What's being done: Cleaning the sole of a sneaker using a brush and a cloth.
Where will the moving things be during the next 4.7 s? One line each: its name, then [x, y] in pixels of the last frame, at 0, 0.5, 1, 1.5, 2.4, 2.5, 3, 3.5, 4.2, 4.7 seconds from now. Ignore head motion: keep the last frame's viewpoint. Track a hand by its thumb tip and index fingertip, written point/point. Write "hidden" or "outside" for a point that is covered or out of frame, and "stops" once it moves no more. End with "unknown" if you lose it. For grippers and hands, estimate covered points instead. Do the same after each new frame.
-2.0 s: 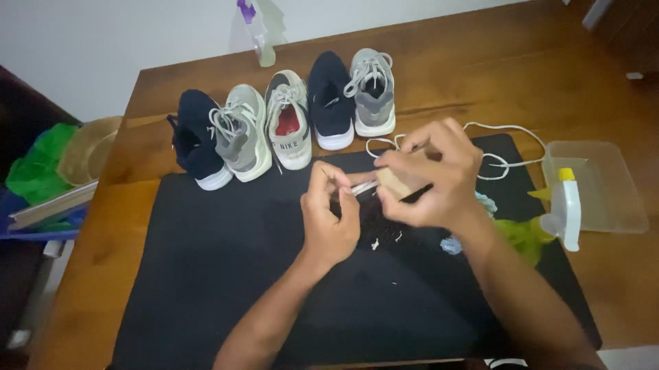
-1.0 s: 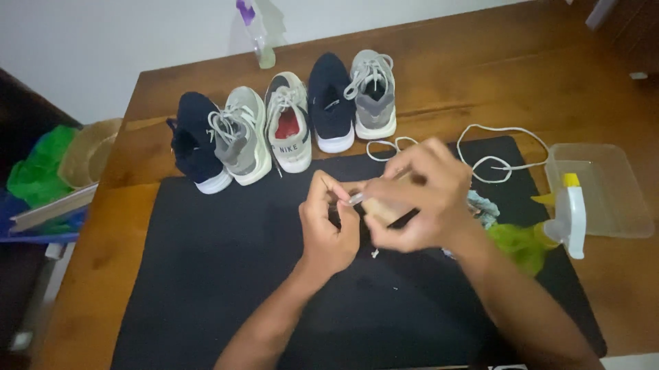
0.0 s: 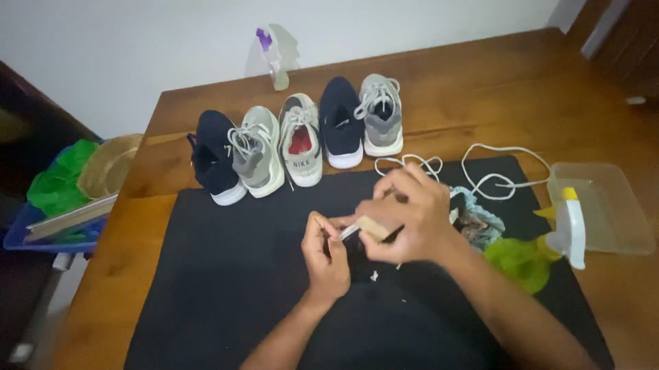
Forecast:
white sneaker with black sole: [396, 231] [390, 231] [391, 229] [393, 229] [390, 228] [389, 230] [381, 253] [378, 256] [389, 225] [386, 229]
wooden scrub brush: [379, 224] [379, 230] [371, 240] [372, 241] [371, 229] [377, 217] [378, 212] [371, 217] [359, 232] [364, 226]
right hand: [356, 235]/[363, 214] [361, 237]/[365, 222] [352, 248]/[360, 234] [355, 248]/[354, 234] [356, 233]/[351, 220] [356, 222]/[356, 209] [360, 215]/[360, 203] [355, 220]/[352, 210] [341, 235]/[342, 228] [349, 235]/[356, 226]

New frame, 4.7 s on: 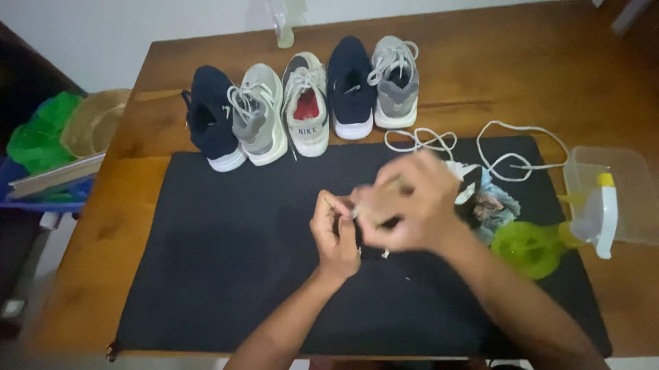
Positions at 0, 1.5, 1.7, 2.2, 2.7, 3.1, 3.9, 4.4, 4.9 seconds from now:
white sneaker with black sole: [404, 208] [392, 232] [406, 203] [408, 203] [400, 203] [401, 219] [306, 138] [341, 145] [344, 150]
wooden scrub brush: [381, 203] [395, 192] [382, 210] [383, 206] [478, 144] [473, 156] [455, 208] [458, 229] [453, 230]
left hand: [341, 209]/[343, 219] [344, 202]/[346, 214] [340, 198]/[342, 211] [335, 204]/[336, 213] [366, 199]/[351, 174] [369, 250]/[381, 210] [330, 190]/[308, 164] [377, 183]/[347, 173] [375, 190]/[348, 180]
right hand: [363, 212]/[372, 203] [376, 193]/[372, 181] [363, 213]/[366, 204] [363, 212]/[361, 202] [440, 140]/[456, 118] [439, 152]/[454, 127] [415, 201]/[423, 173] [399, 213]/[437, 171] [402, 220]/[440, 178]

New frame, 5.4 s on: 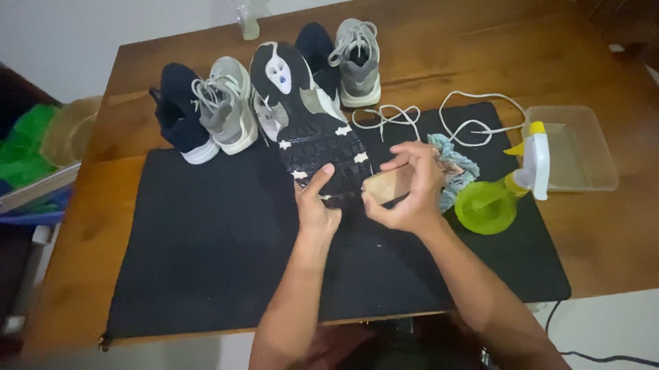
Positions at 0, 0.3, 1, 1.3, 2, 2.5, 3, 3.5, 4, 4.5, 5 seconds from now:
white sneaker with black sole: [307, 125] [302, 123] [300, 123] [282, 126] [281, 126] [282, 126] [284, 132] [271, 129] [266, 127] [258, 137] [266, 145]
wooden scrub brush: [388, 185] [380, 185] [394, 179] [377, 190] [350, 205] stops
blue and pink cloth: [453, 170] [453, 170] [453, 170] [453, 170] [450, 166] [420, 151] [368, 181] [383, 195] [354, 218] [362, 208] [364, 216]
left hand: [335, 158]/[313, 152] [334, 163]/[303, 156] [335, 166]/[305, 150] [313, 162]/[288, 151] [315, 165]/[289, 149] [318, 164]/[289, 148] [322, 156]/[288, 149] [313, 164]/[284, 162] [334, 166]/[287, 163] [355, 171]/[299, 159] [366, 178]/[325, 158]
right hand: [361, 195]/[393, 153] [354, 195]/[383, 154] [365, 188]/[395, 149] [359, 195]/[379, 154] [407, 166]/[425, 136] [415, 149]/[415, 137] [359, 176]/[356, 172] [343, 187]/[341, 186] [340, 200]/[347, 205] [355, 181]/[351, 174] [355, 189]/[362, 182]

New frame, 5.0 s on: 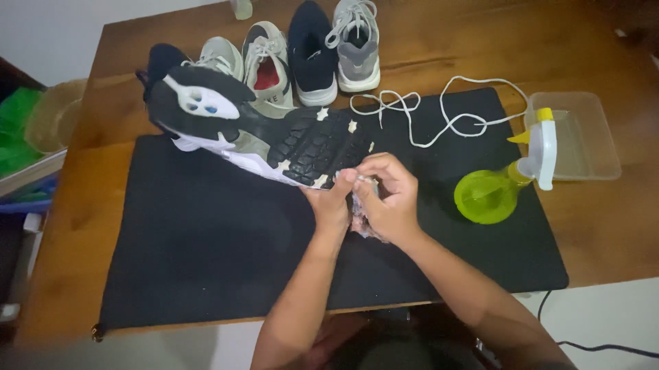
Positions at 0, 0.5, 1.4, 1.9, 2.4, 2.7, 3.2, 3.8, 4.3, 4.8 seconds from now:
white sneaker with black sole: [259, 132] [264, 139] [237, 120] [278, 110] [276, 143] [269, 135] [255, 151] [271, 128] [275, 127] [311, 127]
blue and pink cloth: [362, 208] [341, 206] [388, 193] [381, 144] [376, 144] [358, 158] [346, 174] [381, 166] [359, 194] [401, 163]
left hand: [364, 167]/[321, 146] [319, 147]/[301, 146] [311, 152]/[287, 127] [351, 165]/[332, 141] [316, 168]/[324, 141] [333, 177]/[318, 150] [352, 173]/[307, 155] [301, 181]/[307, 148] [325, 183]/[321, 153] [300, 174]/[327, 149]
right hand: [353, 178]/[360, 171] [328, 202]/[326, 189] [390, 182]/[377, 170] [383, 158]/[380, 142] [380, 150]/[375, 129] [362, 161]/[354, 157] [359, 179]/[346, 178] [371, 163]/[375, 147] [352, 192]/[358, 193] [403, 142]/[406, 132]

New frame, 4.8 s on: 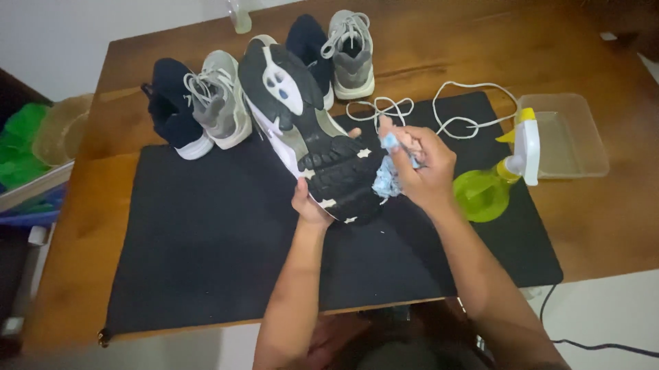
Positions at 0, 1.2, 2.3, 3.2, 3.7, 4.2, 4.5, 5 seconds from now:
white sneaker with black sole: [309, 132] [311, 129] [314, 142] [342, 136] [340, 132] [326, 140] [321, 143] [328, 147]
blue and pink cloth: [395, 162] [376, 178] [381, 176] [386, 184] [385, 190] [390, 179] [387, 172] [381, 171]
left hand: [299, 177]/[325, 152] [351, 186]/[331, 146] [319, 161]/[343, 144] [363, 163]/[362, 142] [354, 172]/[334, 140] [318, 181]/[333, 164] [306, 176]/[325, 160] [323, 164]/[347, 145]
right hand: [397, 142]/[399, 133] [377, 173]/[368, 173] [376, 163]/[373, 160] [372, 175]/[370, 170] [369, 179]/[375, 181] [379, 173]/[373, 163] [388, 163]/[376, 159] [378, 170]/[369, 164]

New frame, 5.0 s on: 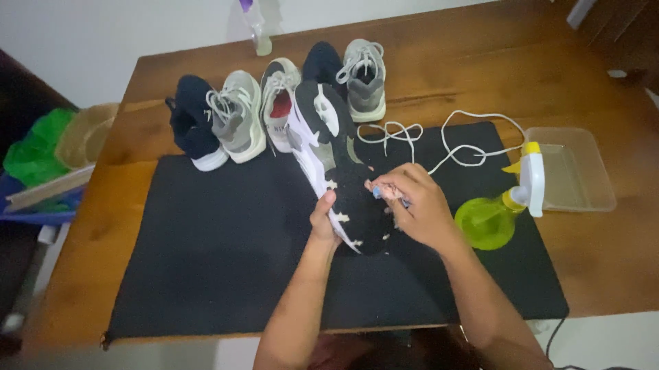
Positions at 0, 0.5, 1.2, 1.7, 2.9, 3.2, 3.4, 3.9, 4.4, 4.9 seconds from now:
white sneaker with black sole: [338, 166] [316, 161] [312, 156] [316, 161] [310, 159] [318, 162] [324, 159] [322, 143] [321, 152] [311, 149]
blue and pink cloth: [388, 193] [373, 208] [384, 204] [369, 221] [378, 213] [385, 208] [393, 196] [379, 209] [364, 210] [373, 220]
left hand: [333, 183]/[357, 166] [331, 186]/[337, 168] [311, 187]/[322, 164] [333, 189]/[326, 160] [318, 174]/[313, 158] [297, 171]/[319, 162] [305, 177]/[335, 159] [367, 194]/[355, 169] [346, 177]/[353, 177] [298, 159]/[340, 158]
right hand: [385, 192]/[377, 185] [374, 202]/[362, 201] [385, 195]/[373, 194] [362, 210]/[352, 209] [364, 209]/[360, 202] [369, 207]/[364, 195] [381, 192]/[377, 182] [367, 202]/[365, 193] [360, 201]/[355, 192] [363, 217]/[360, 207]

